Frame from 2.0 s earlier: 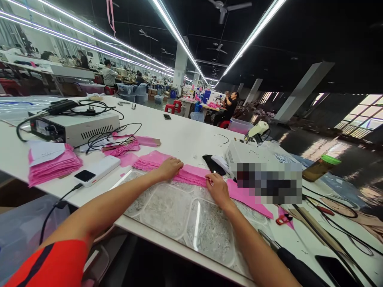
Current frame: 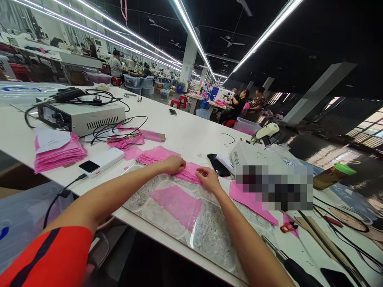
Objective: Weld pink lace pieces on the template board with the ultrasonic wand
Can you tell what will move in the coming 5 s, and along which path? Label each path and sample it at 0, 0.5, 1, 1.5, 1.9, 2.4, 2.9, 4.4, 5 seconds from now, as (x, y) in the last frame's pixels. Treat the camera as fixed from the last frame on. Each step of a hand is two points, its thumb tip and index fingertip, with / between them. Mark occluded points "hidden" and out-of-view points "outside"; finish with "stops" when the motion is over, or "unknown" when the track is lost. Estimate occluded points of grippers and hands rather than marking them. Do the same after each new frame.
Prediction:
pink lace piece: (191, 171) (192, 170) (208, 169) (232, 201) (238, 220) (235, 227) (232, 232) (218, 215) (218, 215)
plain pink mesh piece: hidden hidden hidden hidden hidden hidden hidden (255, 198) (237, 230)
left hand: (185, 170)/(185, 166) (186, 171)/(185, 167) (211, 175)/(202, 173) (210, 202)/(210, 204) (221, 209)/(218, 213) (214, 219)/(220, 220) (218, 221)/(220, 225) (235, 199)/(233, 202) (223, 229)/(218, 235)
right hand: (196, 173)/(195, 171) (196, 163)/(194, 164) (213, 160)/(212, 160) (250, 219)/(251, 225) (260, 248)/(261, 258) (262, 256)/(264, 267) (260, 253)/(256, 247) (250, 210)/(247, 205) (258, 252)/(253, 250)

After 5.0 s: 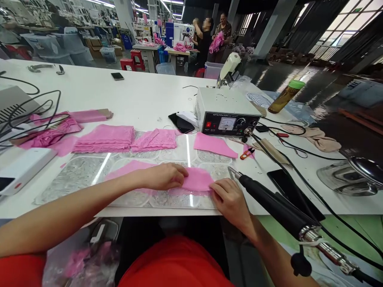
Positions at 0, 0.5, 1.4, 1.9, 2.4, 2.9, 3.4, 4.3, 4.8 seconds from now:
plain pink mesh piece: (195, 179) (187, 174) (184, 173) (182, 172) (181, 172) (197, 185) (184, 179) (193, 179) (193, 179)
plain pink mesh piece: (195, 179) (189, 174) (187, 172) (183, 172) (182, 172) (191, 175) (150, 175) (139, 179) (137, 179)
left hand: (181, 184)/(178, 191) (211, 195)/(207, 189) (213, 186)/(214, 191) (214, 188)/(214, 192) (212, 187)/(213, 191) (200, 157)/(200, 159) (136, 155)/(132, 159) (111, 181)/(114, 183) (105, 178)/(109, 179)
right hand: (213, 189)/(209, 188) (220, 191)/(214, 187) (221, 190)/(217, 184) (222, 191)/(217, 185) (222, 191)/(217, 185) (221, 193)/(219, 181) (176, 187)/(174, 181) (162, 172)/(162, 174) (163, 167)/(161, 170)

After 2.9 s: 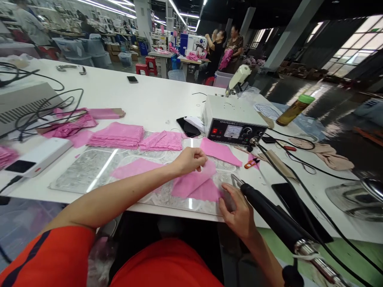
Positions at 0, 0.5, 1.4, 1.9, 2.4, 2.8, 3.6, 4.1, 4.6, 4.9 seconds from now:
plain pink mesh piece: (199, 190) (186, 182) (195, 182) stops
plain pink mesh piece: (194, 178) (155, 173) (144, 176) (142, 176) (136, 170) stops
black ultrasonic welding wand: (272, 217) (272, 217) (272, 217) (272, 217) (272, 217) (272, 217) (272, 217) (272, 217) (292, 208) (305, 202)
left hand: (205, 161)/(205, 163) (145, 153)/(140, 157) (119, 175)/(121, 178) (114, 171)/(117, 173) (148, 181)/(159, 175) (175, 191)/(184, 179) (180, 192)/(189, 179) (192, 200)/(200, 188) (215, 209)/(223, 197) (215, 210)/(224, 197)
right hand: (222, 199)/(222, 187) (179, 187)/(178, 182) (167, 172)/(167, 174) (168, 167)/(166, 170) (207, 190)/(199, 184) (225, 198)/(218, 191) (234, 206)/(224, 193) (236, 207)/(230, 197) unknown

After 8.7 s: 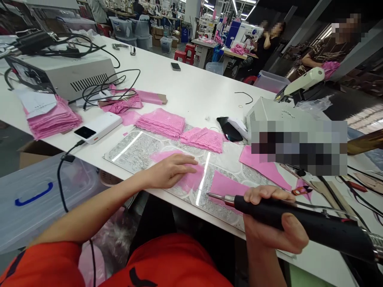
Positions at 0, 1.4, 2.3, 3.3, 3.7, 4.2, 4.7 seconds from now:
black ultrasonic welding wand: (302, 223) (269, 192) (264, 187) (259, 203) (253, 203) (257, 202) (213, 165)
left hand: (185, 172)/(199, 174) (170, 182)/(182, 175) (169, 186)/(183, 181) (167, 191)/(181, 183) (168, 192)/(180, 183) (162, 178)/(176, 173) (136, 156)/(157, 158)
right hand: (284, 214)/(274, 197) (252, 180)/(252, 170) (248, 175)/(249, 168) (247, 197)/(238, 184) (241, 197)/(234, 185) (242, 196)/(235, 183) (201, 158)/(200, 148)

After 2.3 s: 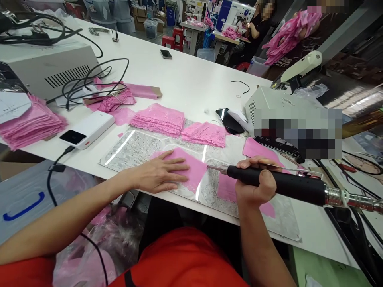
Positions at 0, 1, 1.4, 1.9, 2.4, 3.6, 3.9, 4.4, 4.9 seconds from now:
black ultrasonic welding wand: (281, 184) (283, 204) (277, 204) (282, 204) (230, 167) (188, 149) (194, 146) (190, 144) (206, 139)
left hand: (176, 188)/(190, 181) (175, 194)/(188, 183) (175, 194)/(187, 183) (168, 180)/(183, 174) (136, 159)/(159, 159) (136, 157)/(158, 158) (133, 155)/(153, 157) stops
right hand: (262, 172)/(262, 164) (268, 198)/(257, 184) (262, 199)/(252, 186) (263, 197)/(253, 184) (214, 159)/(212, 149) (172, 146)/(173, 144) (179, 141)/(180, 137) (177, 139)/(178, 134) (192, 132)/(193, 130)

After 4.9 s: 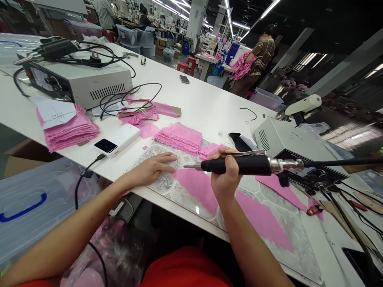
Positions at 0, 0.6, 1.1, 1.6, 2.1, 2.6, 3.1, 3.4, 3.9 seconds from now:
black ultrasonic welding wand: (241, 165) (255, 168) (252, 167) (252, 166) (311, 198) (320, 196) (309, 194) stops
left hand: (158, 168)/(176, 172) (182, 184)/(191, 180) (182, 185)/(192, 180) (181, 185)/(191, 180) (205, 195)/(213, 192) (218, 199)/(223, 196) stops
right hand: (227, 156)/(226, 154) (241, 158)/(241, 156) (238, 158)/(238, 156) (239, 157)/(240, 157) (291, 187)/(287, 182) (302, 185)/(295, 181) (293, 186)/(287, 180) (292, 187)/(289, 181) (289, 186)/(286, 182)

